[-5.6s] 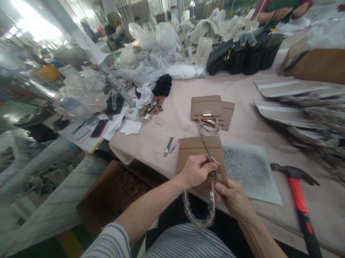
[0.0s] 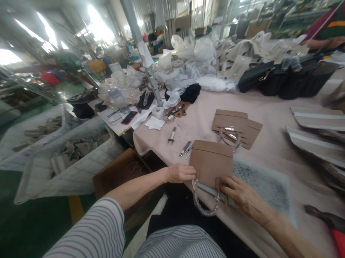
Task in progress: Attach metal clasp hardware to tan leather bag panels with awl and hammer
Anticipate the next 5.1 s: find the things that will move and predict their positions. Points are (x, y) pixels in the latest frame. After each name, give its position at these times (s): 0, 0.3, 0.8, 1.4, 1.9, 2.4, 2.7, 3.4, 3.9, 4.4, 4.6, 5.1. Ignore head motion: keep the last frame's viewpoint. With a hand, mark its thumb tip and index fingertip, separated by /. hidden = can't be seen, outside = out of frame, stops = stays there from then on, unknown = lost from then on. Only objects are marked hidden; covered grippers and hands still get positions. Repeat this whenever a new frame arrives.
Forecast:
tan leather bag panel with wrapped handle: (211, 163) (211, 165) (218, 166) stops
flat steel chisel: (185, 148) (185, 148) (185, 148) (185, 148) (182, 148) (182, 155) (192, 158) (208, 169) stops
left hand: (188, 177)/(194, 182) (193, 179)/(194, 181) (191, 163)/(195, 160) (183, 152)/(179, 150) (179, 155)/(178, 153) (183, 155)/(184, 154) (194, 161)/(193, 158) (212, 174)/(211, 172) (213, 175)/(213, 174) stops
right hand: (229, 190)/(220, 191) (232, 189)/(220, 188) (239, 192)/(227, 186) (235, 191)/(227, 186) stops

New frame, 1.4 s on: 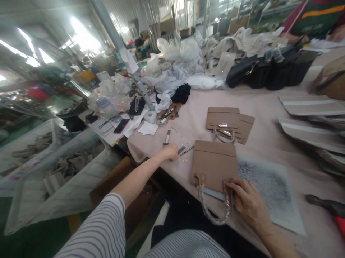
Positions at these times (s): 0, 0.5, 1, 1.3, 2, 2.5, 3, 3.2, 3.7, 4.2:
flat steel chisel: (181, 150) (177, 151) (177, 158) (187, 162) (205, 171) stops
left hand: (179, 155)/(175, 153) (176, 159)/(174, 157) (179, 158)/(179, 157) (190, 164)/(189, 161) (210, 175)/(208, 173) stops
right hand: (235, 190)/(226, 185) (234, 189)/(226, 185) (235, 189)/(226, 185) (234, 189)/(226, 184) (234, 189)/(226, 184) (234, 189)/(226, 184) (235, 189)/(227, 184) (235, 189)/(227, 184) (235, 189)/(227, 185) (238, 193)/(233, 187)

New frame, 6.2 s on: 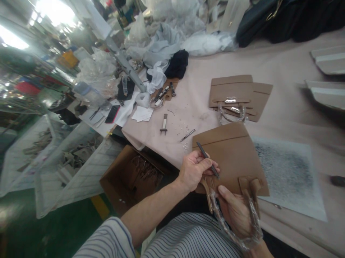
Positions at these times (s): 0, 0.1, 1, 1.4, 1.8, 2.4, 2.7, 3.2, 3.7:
flat steel chisel: (208, 159) (208, 159) (213, 169) (212, 162) (216, 164) (221, 165) (212, 158) (210, 160) (208, 158)
left hand: (216, 159)/(208, 158) (216, 160)/(208, 158) (223, 177)/(222, 174) (222, 166)/(215, 165) (227, 168)/(220, 165) (228, 171)/(226, 169) (221, 162)/(216, 160) (219, 162)/(215, 163) (217, 161)/(212, 160)
right hand: (219, 183)/(214, 175) (219, 183)/(214, 174) (218, 183)/(212, 185) (220, 184)/(214, 181) (220, 182)/(215, 178) (221, 182)/(215, 176) (220, 180)/(216, 188) (218, 179)/(212, 183) (218, 179)/(213, 185)

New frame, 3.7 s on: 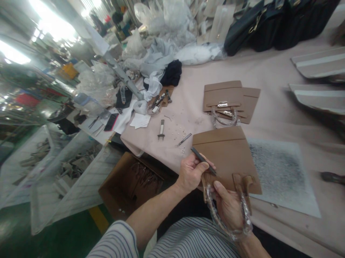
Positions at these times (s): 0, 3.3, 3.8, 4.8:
tan leather bag panel with wrapped handle: (226, 161) (219, 155) (216, 155) (216, 154)
red-handled claw hammer: (335, 178) hidden (241, 149) (242, 149)
flat steel chisel: (203, 161) (216, 164) (213, 167) (214, 163)
left hand: (211, 162)/(207, 162) (218, 172)/(217, 170) (220, 172)/(218, 170) (220, 168)/(219, 165)

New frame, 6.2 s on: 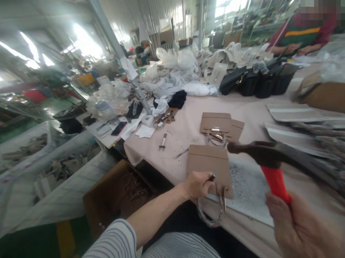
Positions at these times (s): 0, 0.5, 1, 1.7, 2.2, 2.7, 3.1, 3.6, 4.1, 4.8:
red-handled claw hammer: (275, 181) hidden hidden (232, 167) stops
flat steel chisel: (211, 178) (209, 179) (211, 176) (196, 157) (176, 145) (175, 147) stops
thin steel awl punch: (183, 153) (183, 153) (183, 153) (183, 153) (183, 153) (186, 151) (202, 169) (205, 174) (206, 174) (207, 176)
left hand: (211, 183)/(212, 182) (211, 184)/(212, 182) (211, 183)/(212, 182) (197, 156)/(198, 160) (175, 151)/(175, 150) (183, 155)/(184, 154) (202, 165)/(200, 167) (208, 171)/(205, 172) (209, 172)/(207, 173) (208, 179)/(210, 181)

